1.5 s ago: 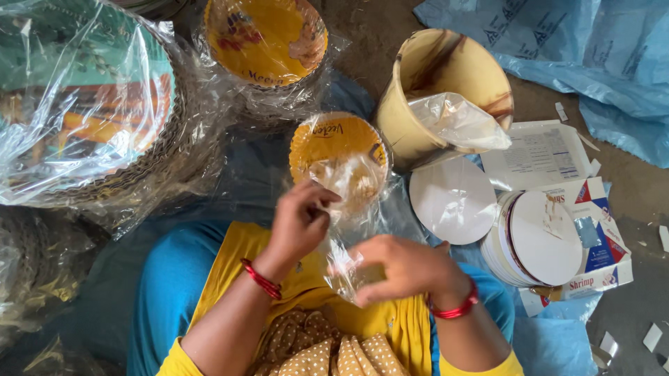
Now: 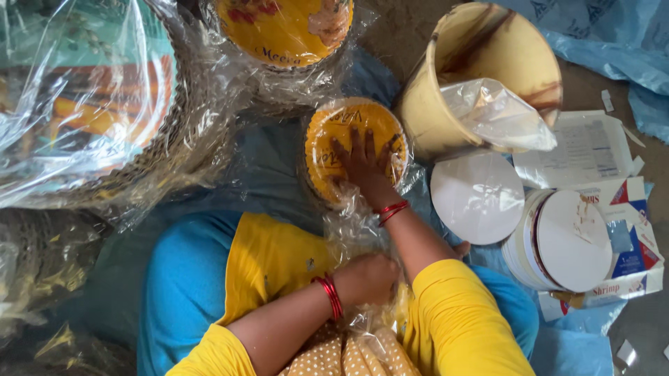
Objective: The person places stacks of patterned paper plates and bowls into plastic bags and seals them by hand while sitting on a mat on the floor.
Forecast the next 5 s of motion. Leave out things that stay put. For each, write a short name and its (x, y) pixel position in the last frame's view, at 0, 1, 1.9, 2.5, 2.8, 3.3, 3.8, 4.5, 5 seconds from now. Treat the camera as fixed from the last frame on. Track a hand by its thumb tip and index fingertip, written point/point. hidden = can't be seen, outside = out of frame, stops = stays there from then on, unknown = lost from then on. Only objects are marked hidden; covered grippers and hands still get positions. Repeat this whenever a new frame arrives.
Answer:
clear plastic bag: (361, 235) (374, 214) (396, 198) (389, 185) (373, 188) (386, 187) (371, 185) (372, 178) (371, 179)
left hand: (382, 291)/(380, 283) (312, 207)/(327, 180) (381, 319)/(384, 328) (311, 201)/(328, 162) (311, 184)/(306, 146) (321, 200)/(324, 157) (314, 191)/(316, 154) (321, 188)/(321, 152) (318, 182)/(315, 152)
right hand: (331, 173)/(336, 137) (457, 291)/(470, 260) (384, 225)/(387, 182) (393, 217)/(420, 169) (370, 243)/(374, 193) (388, 211)/(428, 152) (363, 245)/(361, 203) (362, 260)/(357, 216) (358, 261)/(350, 215)

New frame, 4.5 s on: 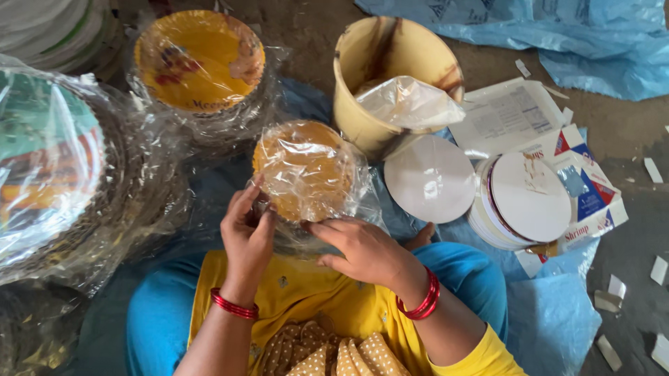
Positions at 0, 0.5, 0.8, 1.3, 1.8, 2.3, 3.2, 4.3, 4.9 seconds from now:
clear plastic bag: (314, 188) (316, 190) (317, 190) (318, 189) (318, 188) (314, 188) (310, 193) (319, 202) (314, 199)
left hand: (272, 209)/(264, 177) (270, 204)/(260, 178) (265, 200)/(254, 176) (267, 201)/(255, 177) (266, 201)/(255, 177) (258, 202)/(248, 179) (255, 200)/(248, 181) (263, 197)/(257, 180) (273, 217)/(266, 201)
right hand: (321, 263)/(308, 225) (323, 267)/(306, 227) (319, 269)/(305, 229) (320, 269)/(306, 230) (321, 271)/(305, 231) (320, 265)/(305, 229) (315, 255)/(305, 224) (389, 369)/(309, 320) outside

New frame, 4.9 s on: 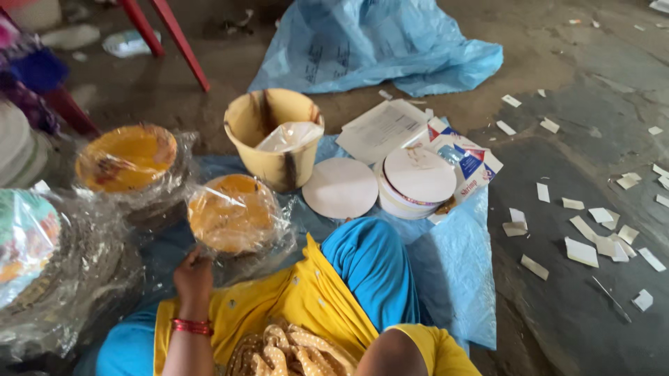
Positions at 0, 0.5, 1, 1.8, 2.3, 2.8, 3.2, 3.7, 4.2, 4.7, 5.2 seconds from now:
clear plastic bag: (243, 230) (251, 237) (247, 243) (248, 234) (250, 233) (254, 235) (229, 206) (240, 194) (246, 222) (240, 196) (245, 219)
left hand: (207, 253)/(201, 243) (214, 263)/(208, 251) (221, 261)/(216, 249) (215, 260)/(208, 246) (222, 260)/(215, 246) (225, 255)/(218, 239) (209, 242)/(199, 219) (237, 275)/(229, 254) (210, 256)/(199, 241) (202, 248)/(190, 222) (215, 236)/(208, 218)
right hand: (323, 314)/(287, 282) (365, 313)/(331, 265) (334, 287)/(319, 250) (348, 214)/(352, 201) unknown

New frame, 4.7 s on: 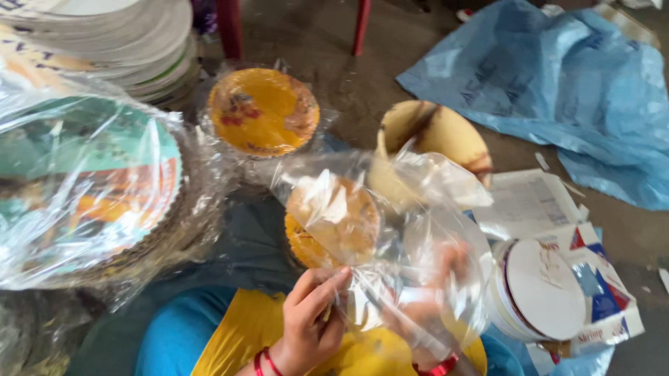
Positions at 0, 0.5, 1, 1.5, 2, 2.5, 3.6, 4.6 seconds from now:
clear plastic bag: (392, 245) (371, 258) (380, 260) (380, 267) (379, 266) (380, 263) (371, 254) (369, 253)
left hand: (337, 296)/(343, 269) (335, 264)/(335, 239) (337, 269)/(339, 243) (338, 269)/(338, 246) (337, 265)/(336, 242) (337, 262)/(336, 240) (328, 255)/(327, 233) (329, 256)/(327, 233)
right hand: (365, 284)/(378, 252) (353, 306)/(342, 275) (349, 323)/(337, 295) (344, 325)/(336, 302) (344, 323)/(332, 298) (347, 318)/(334, 291) (341, 319)/(323, 287) (340, 321)/(324, 291)

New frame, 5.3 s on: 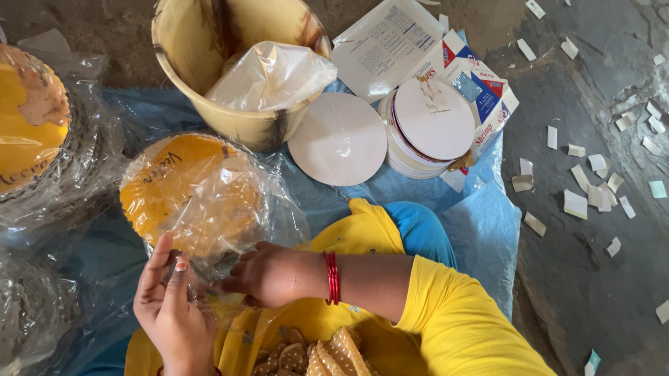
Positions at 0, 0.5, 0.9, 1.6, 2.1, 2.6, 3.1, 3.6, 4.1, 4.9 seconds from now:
left hand: (182, 263)/(167, 238) (184, 264)/(168, 239) (183, 262)/(166, 239) (184, 263)/(167, 238) (187, 262)/(173, 236) (189, 261)/(174, 234) (186, 253)/(175, 230) (197, 254)/(185, 227) stops
right hand: (249, 308)/(222, 292) (250, 309)/(221, 291) (251, 309)/(222, 292) (250, 310)/(220, 293) (250, 311)/(224, 293) (254, 311)/(224, 292) (248, 310)/(234, 295) stops

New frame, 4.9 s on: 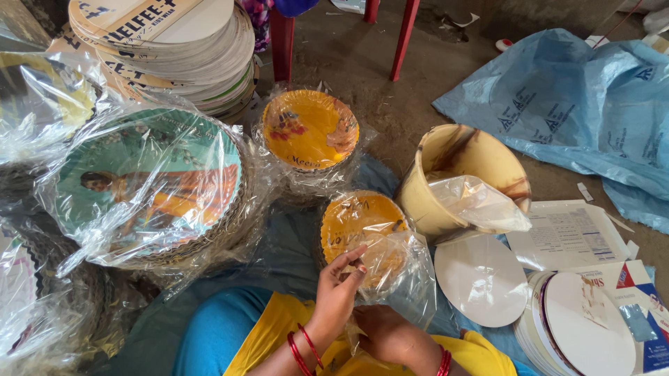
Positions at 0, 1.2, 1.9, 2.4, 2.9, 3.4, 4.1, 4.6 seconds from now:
clear plastic bag: (394, 276) (394, 277) (396, 276) (396, 275) (399, 273) (403, 262) (403, 274) (405, 275)
left hand: (365, 270)/(366, 249) (365, 271)/(366, 251) (369, 272)/(369, 250) (369, 272)/(370, 251) (366, 290)/(370, 263) (356, 278)/(360, 262) (358, 267)/(359, 250) (360, 271)/(362, 250)
right hand: (359, 341)/(353, 322) (359, 341)/(352, 322) (358, 341)/(350, 322) (359, 342)/(354, 322) (379, 290)/(383, 272) (389, 283)/(406, 242) (374, 311)/(367, 279) (372, 310)/(365, 280)

